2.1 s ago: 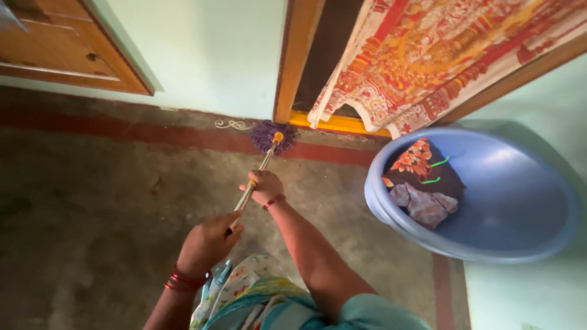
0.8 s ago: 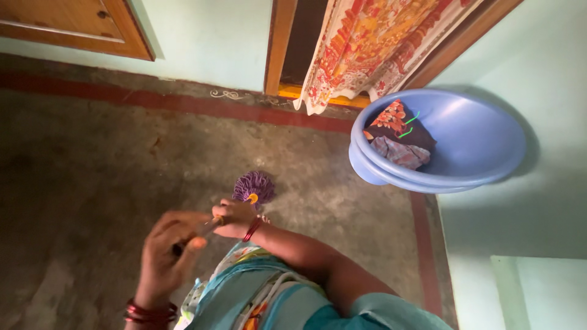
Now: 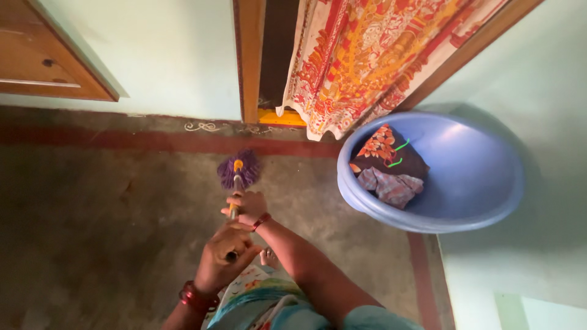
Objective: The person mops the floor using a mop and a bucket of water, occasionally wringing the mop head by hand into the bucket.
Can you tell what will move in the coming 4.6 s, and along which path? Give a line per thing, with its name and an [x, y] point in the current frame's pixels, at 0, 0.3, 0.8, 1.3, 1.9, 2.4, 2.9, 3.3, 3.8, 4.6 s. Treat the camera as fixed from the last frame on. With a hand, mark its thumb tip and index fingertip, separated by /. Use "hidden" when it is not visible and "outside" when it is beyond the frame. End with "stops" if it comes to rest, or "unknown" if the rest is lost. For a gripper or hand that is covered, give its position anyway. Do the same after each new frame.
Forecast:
purple string mop with metal handle: [238, 180] [259, 141] [273, 149] [249, 227] [245, 236] [283, 145] [299, 160] [277, 227] [243, 302] [327, 147]
left hand: [257, 250]/[238, 257] [286, 212]/[281, 203] [295, 224]/[280, 222] [219, 294]/[210, 301] outside [285, 225]/[281, 208] [276, 229]/[274, 225] [240, 282]/[234, 285] outside [324, 218]/[325, 205]
right hand: [225, 214]/[231, 204] [250, 181]/[255, 170] [261, 186]/[269, 174] [221, 245]/[234, 238] [221, 261]/[230, 259] [266, 189]/[269, 176] [276, 196]/[280, 186] [242, 244]/[252, 239] [197, 323]/[204, 313] [300, 187]/[305, 176]

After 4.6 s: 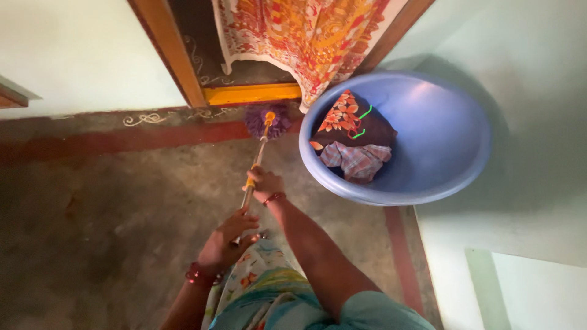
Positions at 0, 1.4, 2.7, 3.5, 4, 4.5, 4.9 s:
purple string mop with metal handle: [262, 143] outside outside outside outside outside outside
left hand: [256, 239]/[255, 223] outside outside outside outside outside outside
right hand: [244, 188]/[250, 174] outside outside outside outside outside outside

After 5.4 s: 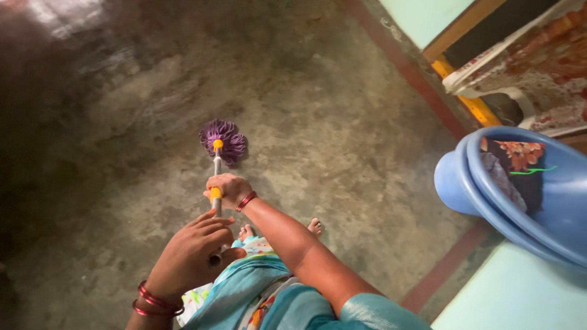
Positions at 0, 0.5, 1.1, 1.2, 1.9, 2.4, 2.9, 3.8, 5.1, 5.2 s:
purple string mop with metal handle: [217, 161] [367, 153] [444, 233] [437, 236] [297, 181] [321, 157] [451, 180] [445, 272] [333, 254] [338, 256]
left hand: [244, 256]/[225, 250] [360, 247]/[354, 236] [420, 259]/[417, 251] [416, 258]/[412, 251] [287, 263]/[268, 248] [316, 246]/[314, 229] [423, 230]/[425, 215] [428, 247]/[429, 228] [385, 273]/[377, 258] [397, 284]/[388, 264]
right hand: [207, 196]/[211, 192] [328, 181]/[334, 177] [391, 228]/[396, 231] [384, 228]/[388, 232] [265, 192]/[270, 192] [286, 179]/[290, 174] [391, 188]/[398, 186] [391, 246]/[397, 246] [321, 211]/[327, 202] [327, 212]/[332, 205]

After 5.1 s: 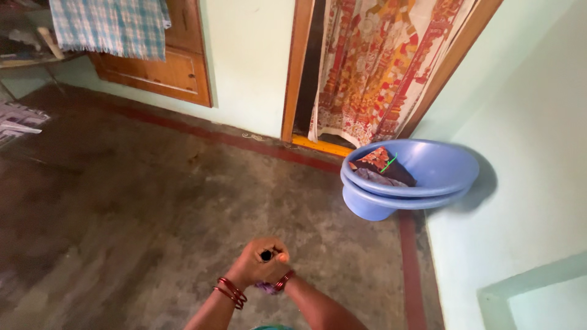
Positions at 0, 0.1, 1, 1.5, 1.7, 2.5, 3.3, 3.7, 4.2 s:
purple string mop with metal handle: [268, 286] [272, 284] [237, 304] outside outside outside outside outside outside
left hand: [288, 255]/[283, 253] [298, 254]/[293, 252] outside outside outside outside outside outside outside
right hand: [250, 268]/[250, 259] [254, 266]/[256, 258] [222, 325]/[222, 324] outside outside outside outside outside outside

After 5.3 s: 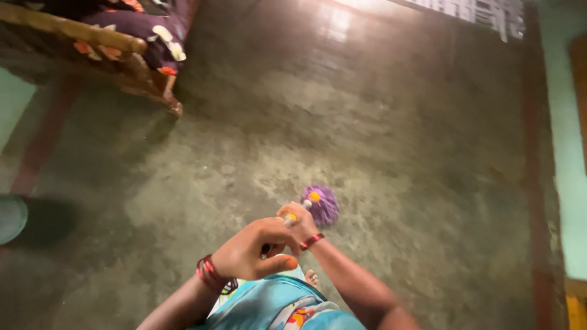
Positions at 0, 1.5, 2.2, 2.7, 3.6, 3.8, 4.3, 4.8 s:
purple string mop with metal handle: [306, 204] [366, 282] [391, 318] [284, 236] [78, 115] [69, 88] [6, 51] outside
left hand: [295, 269]/[291, 258] [328, 255]/[329, 242] [344, 274]/[321, 268] [216, 215]/[194, 220] [106, 161]/[93, 167] [102, 135]/[94, 138] outside outside
right hand: [279, 221]/[281, 216] [320, 260]/[324, 254] [349, 281]/[351, 271] [256, 228]/[257, 217] [121, 146]/[121, 150] [122, 135]/[114, 128] [60, 118]/[54, 96] outside

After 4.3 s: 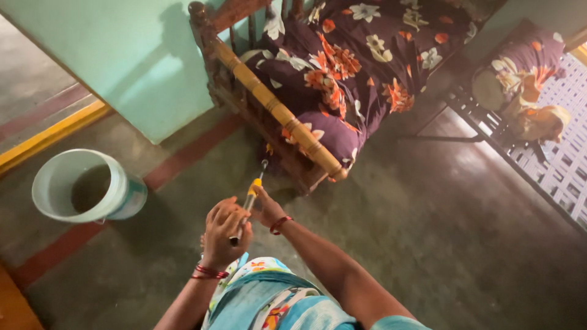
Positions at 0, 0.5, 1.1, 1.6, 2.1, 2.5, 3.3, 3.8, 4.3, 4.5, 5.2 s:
purple string mop with metal handle: [263, 168] [201, 113] [142, 91] [196, 169] [290, 303] [263, 290] [256, 228] [228, 250] [135, 187] [135, 206] outside
left hand: [247, 223]/[247, 217] [164, 139]/[166, 134] [109, 137]/[115, 125] [105, 188]/[119, 182] [220, 291]/[221, 290] [188, 283]/[183, 283] [147, 261]/[160, 256] [123, 256]/[116, 248] [33, 255]/[33, 237] [22, 272]/[36, 256] outside
right hand: [248, 211]/[254, 188] [192, 158]/[205, 131] [144, 129]/[144, 126] [169, 185]/[175, 178] [261, 288]/[268, 280] [247, 278]/[250, 268] [239, 233]/[236, 230] [212, 246]/[212, 239] [132, 200]/[130, 195] [124, 212]/[128, 207] outside

